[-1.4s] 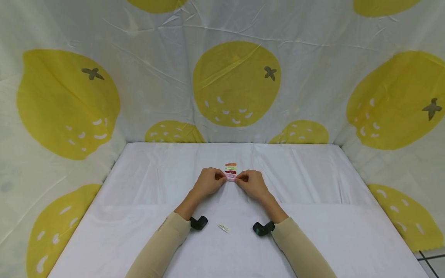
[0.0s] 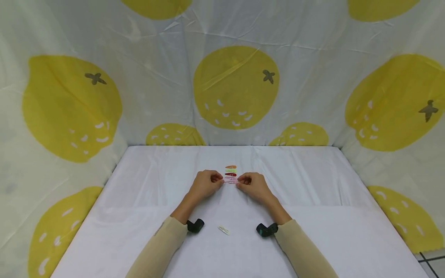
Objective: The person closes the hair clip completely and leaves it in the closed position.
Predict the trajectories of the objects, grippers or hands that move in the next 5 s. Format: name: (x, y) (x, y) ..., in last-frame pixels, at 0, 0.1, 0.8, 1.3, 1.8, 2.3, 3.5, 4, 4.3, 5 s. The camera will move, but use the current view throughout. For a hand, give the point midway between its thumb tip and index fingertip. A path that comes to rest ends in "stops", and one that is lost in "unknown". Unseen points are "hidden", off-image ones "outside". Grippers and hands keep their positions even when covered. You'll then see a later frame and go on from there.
cream snap hair clip: (223, 230) (223, 230) (223, 230) (223, 230) (223, 230) (223, 230) (226, 225) (229, 207) (230, 201) (231, 185)
left hand: (219, 181) (218, 181) (213, 187) (212, 195) (215, 211) (215, 224) (218, 225) (222, 210) (226, 206) (226, 190)
right hand: (233, 183) (233, 184) (236, 189) (237, 196) (233, 205) (227, 219) (224, 226) (227, 210) (228, 202) (230, 190)

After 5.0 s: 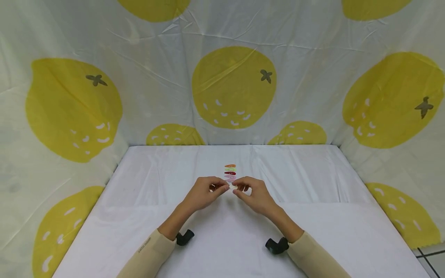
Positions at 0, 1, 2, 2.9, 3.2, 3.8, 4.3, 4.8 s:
cream snap hair clip: (230, 184) (230, 172) (230, 172) (230, 172) (231, 171) (231, 171) (230, 172) (230, 177)
left hand: (225, 189) (224, 176) (223, 175) (223, 174) (223, 174) (223, 174) (222, 174) (221, 179)
right hand: (229, 189) (228, 176) (229, 174) (229, 174) (230, 174) (232, 173) (231, 174) (230, 179)

